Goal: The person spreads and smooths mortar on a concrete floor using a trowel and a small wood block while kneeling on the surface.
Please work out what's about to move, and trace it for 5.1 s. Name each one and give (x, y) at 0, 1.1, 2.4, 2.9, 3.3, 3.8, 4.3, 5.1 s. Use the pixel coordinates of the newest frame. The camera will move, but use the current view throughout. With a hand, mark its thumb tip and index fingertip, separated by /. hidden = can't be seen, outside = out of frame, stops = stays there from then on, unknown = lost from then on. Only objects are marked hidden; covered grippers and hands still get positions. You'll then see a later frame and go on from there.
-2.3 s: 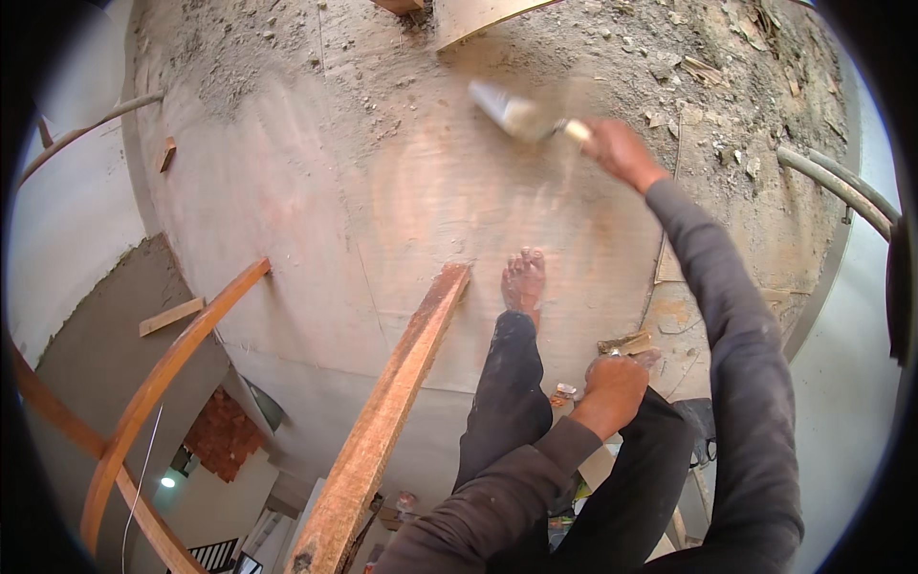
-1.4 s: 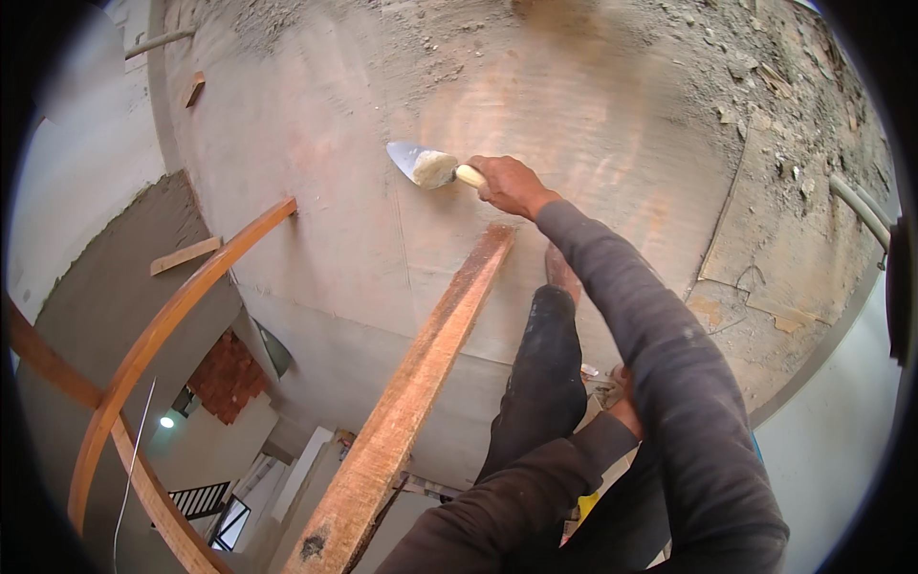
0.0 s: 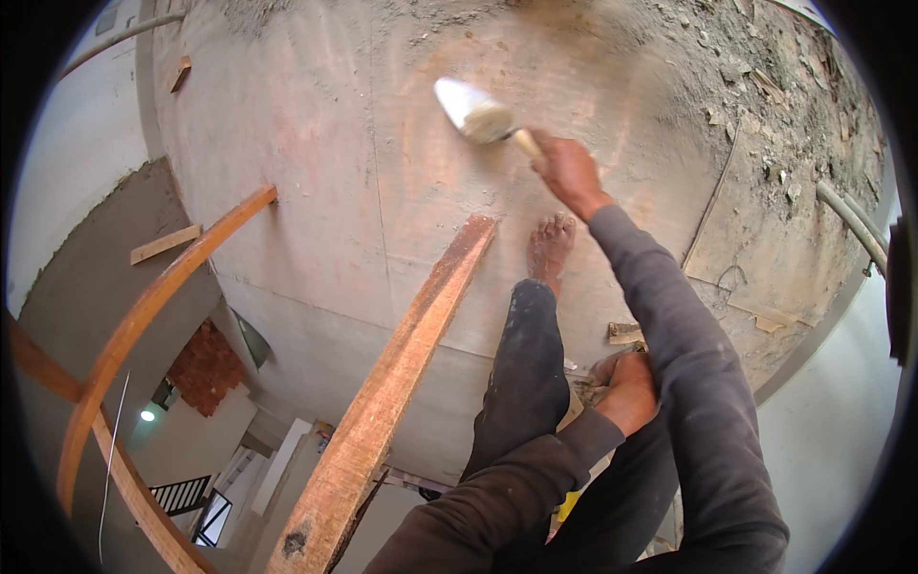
pointed steel trowel with wooden handle: (488, 121) (721, 86) (642, 168) (632, 214) (739, 114) (753, 121) (730, 149) (662, 232)
left hand: (646, 384)/(640, 380) (639, 393)/(640, 390) (640, 391)/(641, 386) (632, 392)/(633, 388) (632, 388)/(634, 384) (640, 386)/(640, 383) (639, 383)/(639, 380) (633, 306)/(625, 297)
right hand: (537, 157)/(530, 129) (751, 142)/(756, 140) (676, 223)/(687, 218) (670, 251)/(681, 248) (754, 166)/(762, 165) (747, 157)/(756, 159) (738, 200)/(742, 201) (631, 255)/(627, 256)

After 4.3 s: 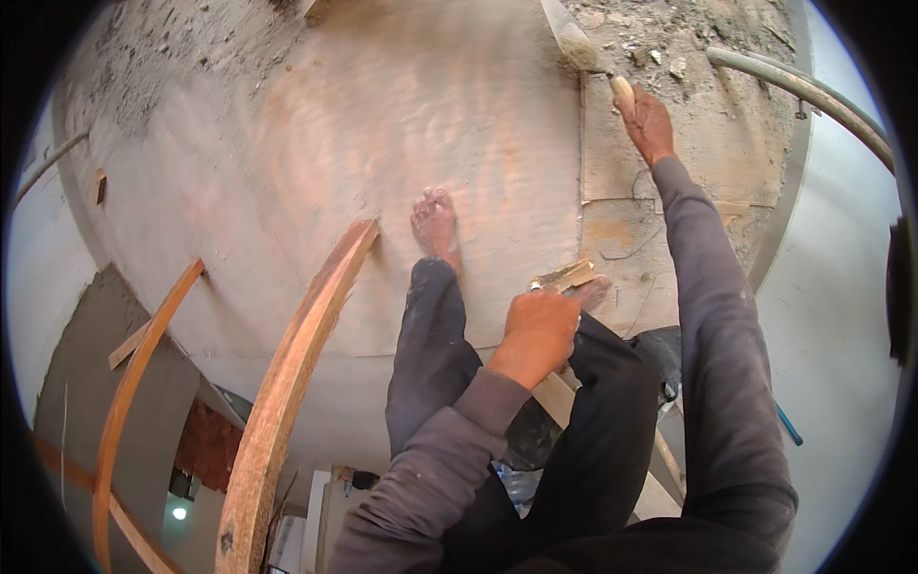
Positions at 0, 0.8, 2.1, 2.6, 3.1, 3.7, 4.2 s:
pointed steel trowel with wooden handle: (582, 55) (540, 167) (672, 150) (589, 121) (582, 72) (572, 93) (638, 72)
small white square plastering float: hidden (499, 227) (500, 173) (508, 192) (527, 188) stops
left hand: (556, 329)/(555, 325) (498, 249)/(485, 243) (505, 204)/(487, 198) (504, 202)/(486, 205) (524, 199)/(510, 207) stops
right hand: (612, 100)/(622, 101) (514, 202)/(513, 205) (686, 221)/(694, 204) (628, 164)/(635, 159) (617, 95)/(622, 90) (612, 118)/(619, 112) (656, 120)/(651, 123)

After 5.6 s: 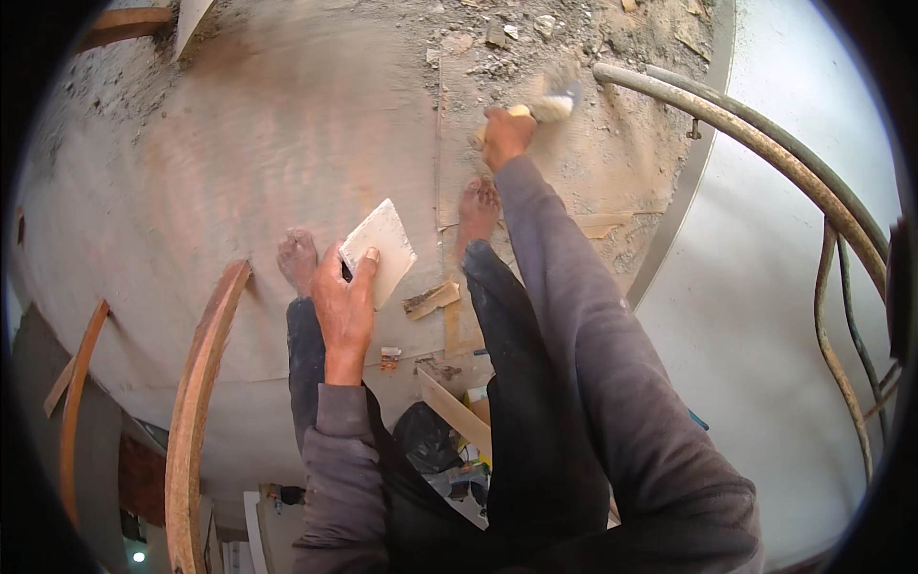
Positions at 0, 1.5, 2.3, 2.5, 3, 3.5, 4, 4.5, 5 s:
pointed steel trowel with wooden handle: (545, 108) (499, 157) (567, 70) (509, 88) (419, 162) (470, 60) (484, 127) (453, 113) (457, 37)
small white square plastering float: (379, 251) (376, 257) (381, 250) (377, 249) (371, 255) (358, 250) stops
left hand: (370, 253)/(358, 255) (370, 256)/(362, 259) (374, 251)/(367, 256) (372, 249)/(365, 252) (365, 254)/(357, 258) (352, 251)/(347, 256) stops
right hand: (493, 114)/(507, 118) (545, 170)/(549, 162) (590, 122)/(593, 120) (551, 128)/(554, 128) (435, 196)/(432, 202) (485, 82)/(483, 99) (530, 123)/(533, 116) (482, 72)/(497, 74) (489, 2)/(506, 6)

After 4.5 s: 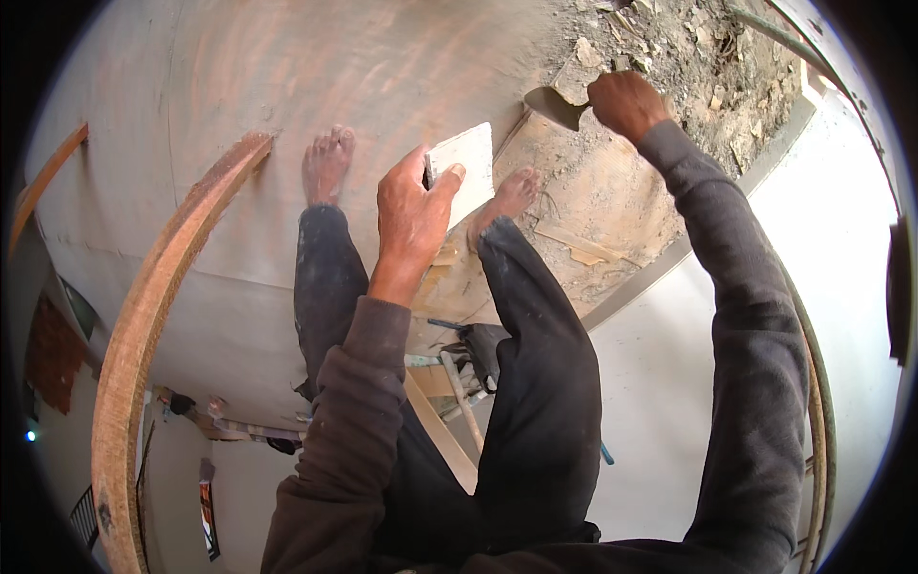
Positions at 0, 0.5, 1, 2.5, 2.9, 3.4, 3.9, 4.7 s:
pointed steel trowel with wooden handle: (559, 109) (603, 57) (647, 24) (616, 30) (566, 122) (500, 120) (524, 100) (599, 157)
small white square plastering float: (459, 172) (456, 177) (461, 174) (464, 172) (463, 171) (468, 175) (481, 173) (463, 179)
right hand: (605, 95)/(612, 103) (649, 54)/(654, 63) (684, 22)/(686, 26) (657, 44)/(661, 45) (573, 154)/(578, 156) (550, 127)/(547, 120) (580, 100)/(574, 99) (565, 179)/(569, 177)

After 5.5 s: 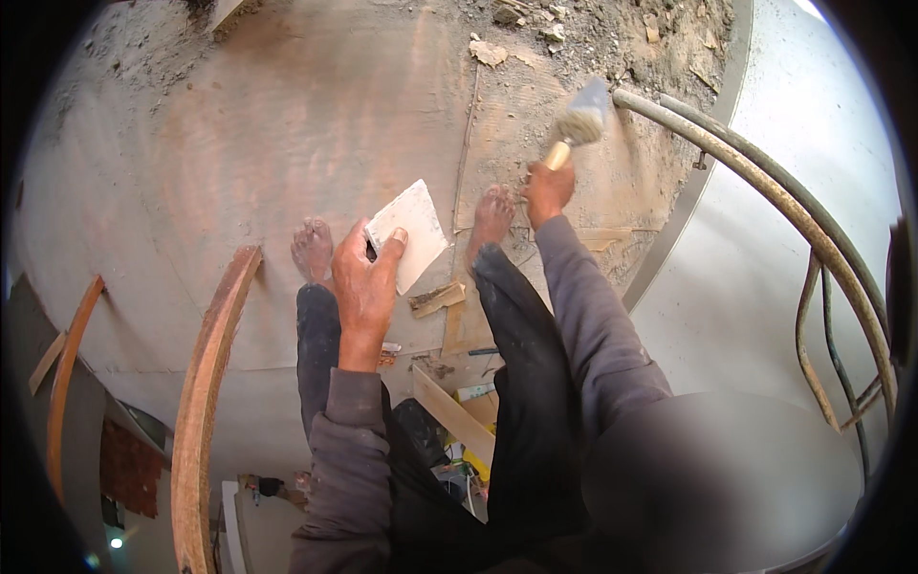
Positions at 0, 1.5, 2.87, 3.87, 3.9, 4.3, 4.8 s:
pointed steel trowel with wooden handle: (578, 126) (622, 72) outside outside outside (555, 108) (504, 62)
small white square plastering float: (406, 234) (406, 223) (396, 221) (394, 223) (397, 222) (401, 226) (383, 230)
left hand: (402, 232)/(391, 234) (399, 223)/(388, 222) (387, 220)/(379, 224) (388, 224)/(379, 226) (390, 223)/(381, 225) (394, 225)/(388, 223) (378, 225)/(371, 223)
right hand: (529, 159)/(543, 160) (585, 97)/(602, 100) (497, 42)/(516, 31) (493, 19)/(508, 10) (499, 19)/(516, 8) (503, 130)/(533, 121) (458, 114)/(492, 91)

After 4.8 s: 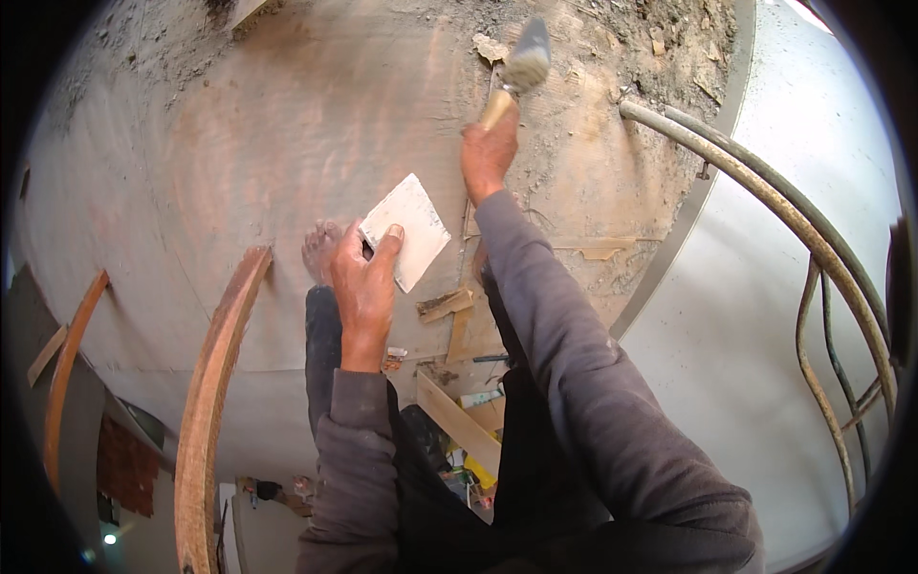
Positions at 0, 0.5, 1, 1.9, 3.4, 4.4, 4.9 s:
pointed steel trowel with wooden handle: (522, 72) (501, 39) (549, 140) (513, 85) (604, 73) (610, 167) (629, 181)
small white square plastering float: (404, 231) (408, 228) (413, 226) (405, 233) (410, 231) (431, 231) (426, 237)
left hand: (400, 226)/(392, 224) (403, 224)/(394, 223) (403, 225)/(400, 219) (393, 231)/(388, 220) (402, 229)/(396, 224) (417, 230)/(411, 221) (416, 231)/(409, 224)
right hand: (477, 121)/(510, 100) (481, 111)/(502, 77) (614, 173)/(580, 152) (484, 143)/(494, 140) (584, 113)/(596, 107) (553, 185)/(569, 186) (577, 204)/(590, 206)

